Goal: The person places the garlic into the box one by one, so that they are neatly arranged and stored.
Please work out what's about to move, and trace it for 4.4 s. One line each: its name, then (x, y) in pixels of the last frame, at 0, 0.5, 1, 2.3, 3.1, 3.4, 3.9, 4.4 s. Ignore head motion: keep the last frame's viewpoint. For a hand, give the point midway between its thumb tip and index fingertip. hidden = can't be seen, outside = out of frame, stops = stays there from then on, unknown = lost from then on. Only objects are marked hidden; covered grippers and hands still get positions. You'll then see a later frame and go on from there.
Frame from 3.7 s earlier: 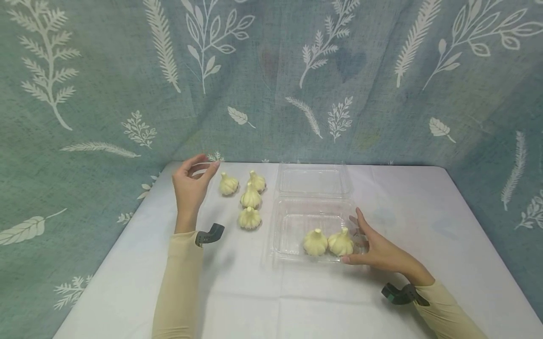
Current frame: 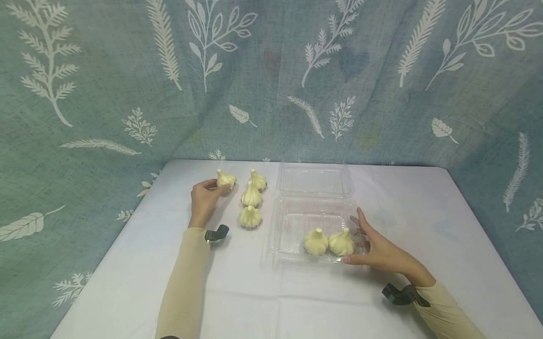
white garlic bulb: (227, 181) (225, 176) (228, 169) (250, 169) (270, 184) (277, 191) (282, 201) (286, 210)
left hand: (214, 183) (213, 179) (217, 171) (236, 173) (255, 188) (261, 195) (268, 205) (271, 213)

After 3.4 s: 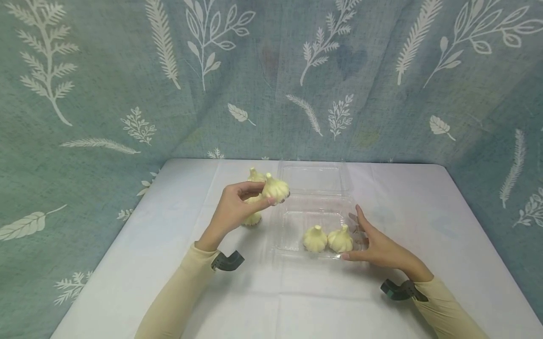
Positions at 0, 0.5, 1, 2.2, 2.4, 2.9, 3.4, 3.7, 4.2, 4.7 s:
white garlic bulb: (276, 189) (281, 199) (285, 208) (292, 223) (292, 225) (291, 231) (292, 235) stops
left hand: (260, 193) (267, 203) (271, 211) (276, 224) (276, 227) (277, 231) (278, 234) (277, 236) (278, 236) (278, 225)

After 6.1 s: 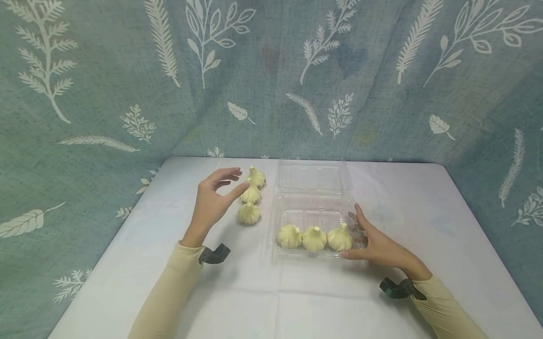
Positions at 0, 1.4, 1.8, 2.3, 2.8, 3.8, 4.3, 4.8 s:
left hand: (236, 178) (230, 199) (233, 203) (235, 208) (238, 212) (237, 211) (237, 209) (239, 206)

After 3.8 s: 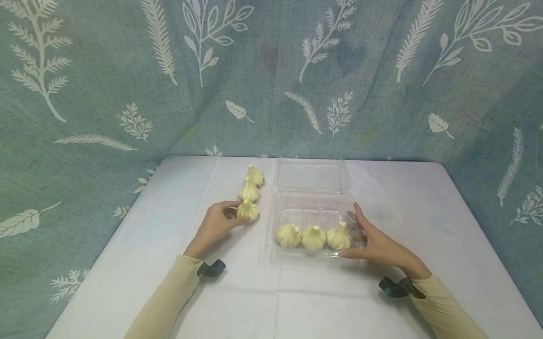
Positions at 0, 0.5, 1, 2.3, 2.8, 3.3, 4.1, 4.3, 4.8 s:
white garlic bulb: (248, 211) (248, 208) (250, 205) (275, 194) (293, 192) (307, 193) (322, 197) (327, 198) (331, 203)
left hand: (236, 211) (236, 208) (238, 205) (263, 194) (279, 192) (294, 193) (309, 197) (313, 199) (318, 203)

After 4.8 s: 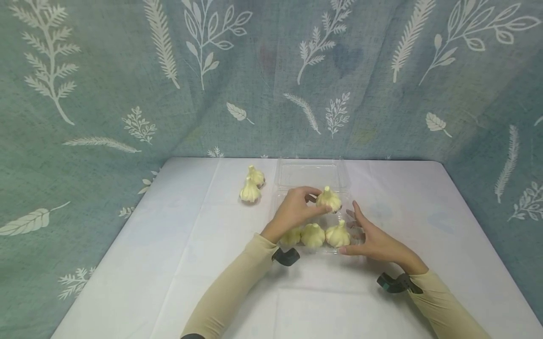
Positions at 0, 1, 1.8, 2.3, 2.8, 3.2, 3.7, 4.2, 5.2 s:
white garlic bulb: (329, 201) (331, 210) (332, 213) stops
left hand: (317, 202) (320, 210) (321, 215) (321, 215) (318, 202) (310, 188) (285, 174) (253, 164) (232, 171)

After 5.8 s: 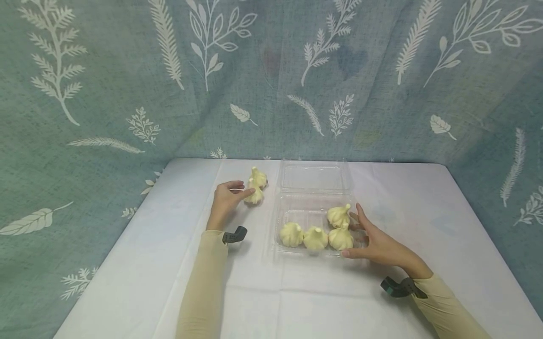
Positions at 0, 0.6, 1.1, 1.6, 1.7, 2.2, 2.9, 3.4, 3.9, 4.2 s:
white garlic bulb: (254, 195) (254, 194) (254, 194) (253, 192) (252, 191) (254, 185) (261, 180) (267, 177) (279, 178) (287, 181)
left hand: (238, 186) (240, 190) (240, 192) (239, 190) (239, 190) (241, 184) (248, 178) (254, 174) (266, 176) (274, 179)

